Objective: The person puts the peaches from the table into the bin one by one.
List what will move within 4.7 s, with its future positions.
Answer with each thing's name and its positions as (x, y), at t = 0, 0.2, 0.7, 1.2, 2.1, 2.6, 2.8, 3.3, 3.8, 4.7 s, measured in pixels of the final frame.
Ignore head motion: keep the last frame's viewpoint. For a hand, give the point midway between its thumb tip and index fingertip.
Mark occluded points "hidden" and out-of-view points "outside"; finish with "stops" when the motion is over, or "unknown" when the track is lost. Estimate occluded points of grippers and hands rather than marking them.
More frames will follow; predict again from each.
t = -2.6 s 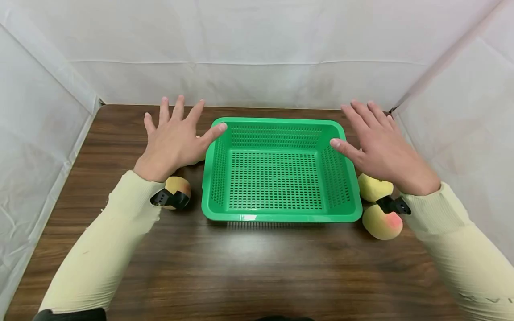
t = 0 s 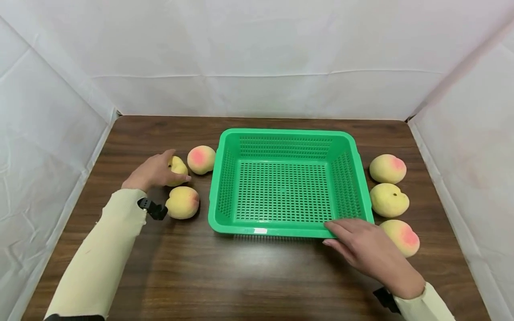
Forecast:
yellow peach: (175, 170) (175, 170) (175, 170) (175, 170) (173, 169) (171, 166) (171, 165) (170, 163) (166, 160) (164, 156)
left hand: (188, 163) (189, 165) (188, 165) (189, 166) (185, 163) (184, 161) (184, 160) (183, 158) (181, 156) (180, 151)

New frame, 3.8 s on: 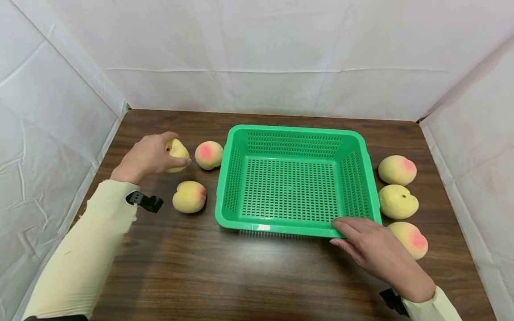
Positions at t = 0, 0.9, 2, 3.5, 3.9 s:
yellow peach: (175, 155) (174, 151) (180, 145) (206, 136) (215, 134)
left hand: (189, 151) (189, 147) (193, 142) (214, 140) (223, 139)

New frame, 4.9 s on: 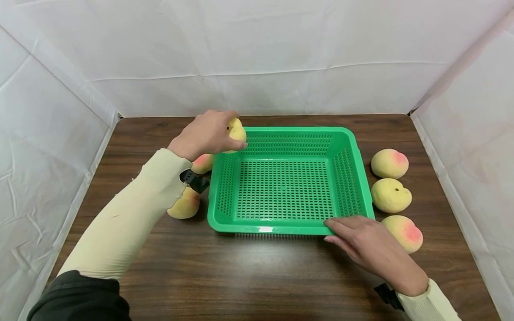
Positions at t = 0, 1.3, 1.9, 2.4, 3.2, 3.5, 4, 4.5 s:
yellow peach: (231, 135) (255, 133) (255, 136) (255, 141) (257, 148) (258, 152) (259, 157) (257, 160)
left hand: (242, 139) (267, 135) (267, 139) (268, 141) (268, 149) (269, 152) (269, 156) (270, 157)

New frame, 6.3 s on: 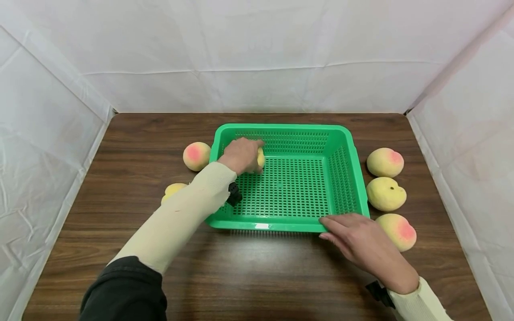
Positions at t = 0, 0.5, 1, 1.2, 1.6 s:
left hand: (266, 158) (266, 156) (267, 150) (267, 148) (264, 144)

